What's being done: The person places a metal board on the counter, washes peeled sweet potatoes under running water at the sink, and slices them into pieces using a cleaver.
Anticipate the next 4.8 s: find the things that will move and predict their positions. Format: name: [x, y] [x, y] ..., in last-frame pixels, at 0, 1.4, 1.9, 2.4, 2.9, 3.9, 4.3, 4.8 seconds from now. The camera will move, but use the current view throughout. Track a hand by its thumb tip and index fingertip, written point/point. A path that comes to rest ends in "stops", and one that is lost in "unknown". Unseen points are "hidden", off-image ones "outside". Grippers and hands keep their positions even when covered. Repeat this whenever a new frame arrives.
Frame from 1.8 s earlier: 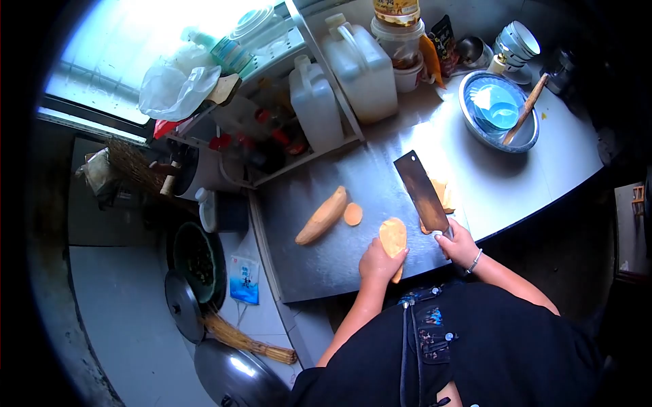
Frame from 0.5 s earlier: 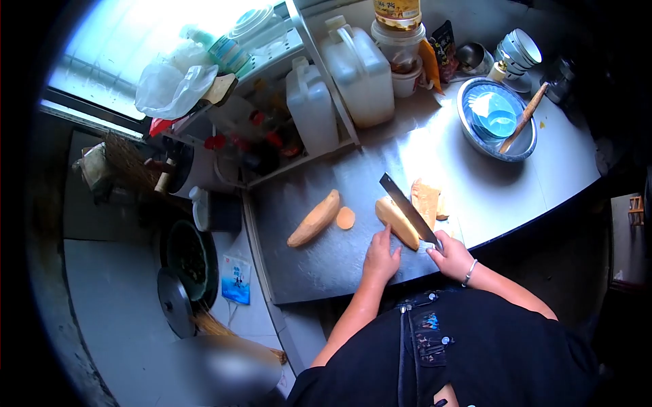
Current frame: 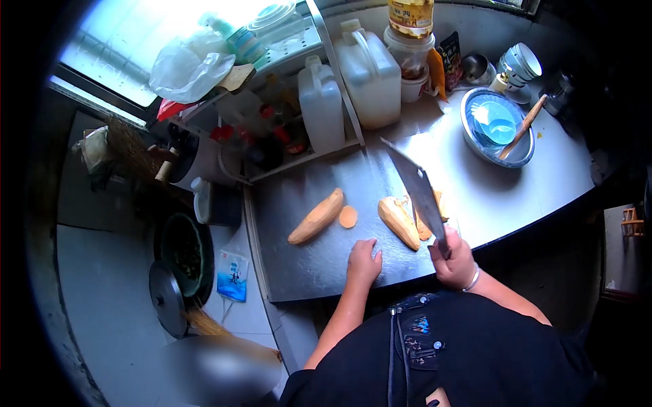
cleaver: [421, 196] [392, 202] [390, 207] [388, 205] [391, 189] [417, 225] [421, 219] [425, 236]
peeled sweet potato half: [398, 223] [385, 205] [388, 207] [386, 203] [364, 189] [364, 176] [385, 201] [385, 227]
left hand: [379, 252]/[374, 241] [375, 255]/[371, 248] [374, 255]/[370, 250] [374, 252]/[369, 247] [373, 250]/[370, 246] [380, 194]/[367, 182] [382, 232]/[379, 217] [375, 256]/[377, 240]
right hand: [429, 249]/[432, 232] [417, 241]/[418, 226] [414, 241]/[415, 227] [414, 238]/[415, 222] [413, 234]/[415, 216] [437, 261]/[437, 249] [442, 255]/[441, 245] [449, 271]/[449, 258]

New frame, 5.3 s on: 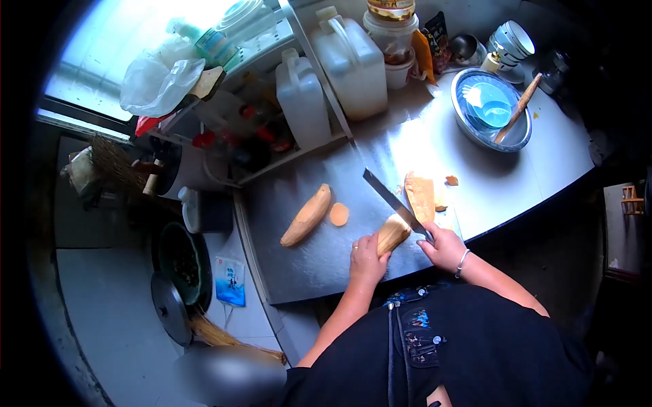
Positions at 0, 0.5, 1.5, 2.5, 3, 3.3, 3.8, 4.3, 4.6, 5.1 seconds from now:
cleaver: [395, 203] [388, 209] [398, 186] [386, 214] [402, 206] [386, 225] [388, 220] [395, 193] [392, 222] [394, 206]
left hand: [388, 255]/[376, 232] [387, 254]/[377, 232] [395, 254]/[380, 233] [393, 251]/[381, 233] [390, 250]/[377, 231] [393, 251]/[381, 235] [397, 246]/[384, 232] [387, 254]/[379, 249] stops
right hand: [421, 243]/[422, 226] [416, 243]/[416, 230] [422, 235]/[422, 217] [419, 255]/[416, 239] [425, 240]/[425, 239] [417, 255]/[416, 244] [416, 259]/[416, 245] [422, 249]/[423, 230] [419, 253]/[419, 241] [420, 254]/[418, 235]

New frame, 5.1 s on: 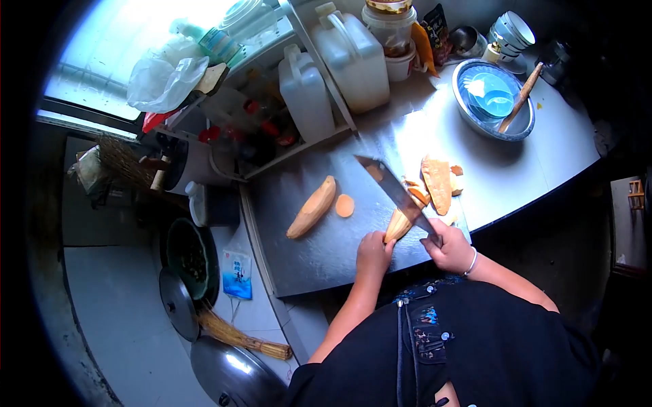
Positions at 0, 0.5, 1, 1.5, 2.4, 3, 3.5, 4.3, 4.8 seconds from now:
cleaver: [397, 194] [404, 204] [392, 224] [402, 201] [447, 196] [430, 198] [426, 205] [459, 189] [467, 187]
pile of sweet potato chunks: [416, 194] [416, 194] [416, 194] [416, 194] [415, 196] [402, 195] [397, 195] [408, 186] [409, 180]
left hand: [392, 243]/[385, 237] [392, 242]/[384, 237] [390, 239]/[384, 237] [391, 240]/[384, 233] [417, 224]/[406, 203] [402, 219]/[399, 194] [395, 217]/[389, 192] [407, 202]/[402, 190] [420, 195]/[421, 186]
right hand: [425, 243]/[421, 224] [427, 241]/[427, 229] [421, 254]/[420, 242] [428, 245]/[427, 234] [462, 241]/[459, 230] [452, 242]/[447, 232] [447, 248]/[444, 236] [465, 234]/[463, 224] [472, 230]/[471, 222]

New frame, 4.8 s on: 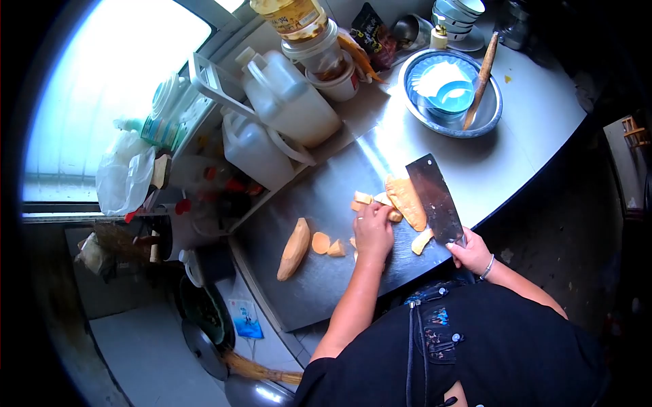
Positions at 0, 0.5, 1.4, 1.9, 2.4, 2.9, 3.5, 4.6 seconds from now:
cleaver: [436, 200] [450, 191] [437, 219] [440, 211] [429, 216] [370, 278] [350, 291] [343, 237]
peeled sweet potato half: [405, 202] [405, 202] [405, 202] [393, 208] [366, 213] [319, 279] [297, 296] [365, 257]
left hand: [388, 220]/[387, 211] [395, 223]/[393, 215] [367, 206]/[359, 193] [400, 218]/[377, 201] [377, 228]/[350, 207] [319, 283]/[324, 281] [293, 296]/[302, 294] [354, 267]/[354, 271]
right hand: [448, 246]/[447, 237] [459, 236]/[457, 228] [458, 258]/[456, 245] [461, 252]/[460, 238] [453, 258]/[450, 242] [409, 294]/[405, 277] [386, 304]/[381, 289] [383, 283]/[376, 263]

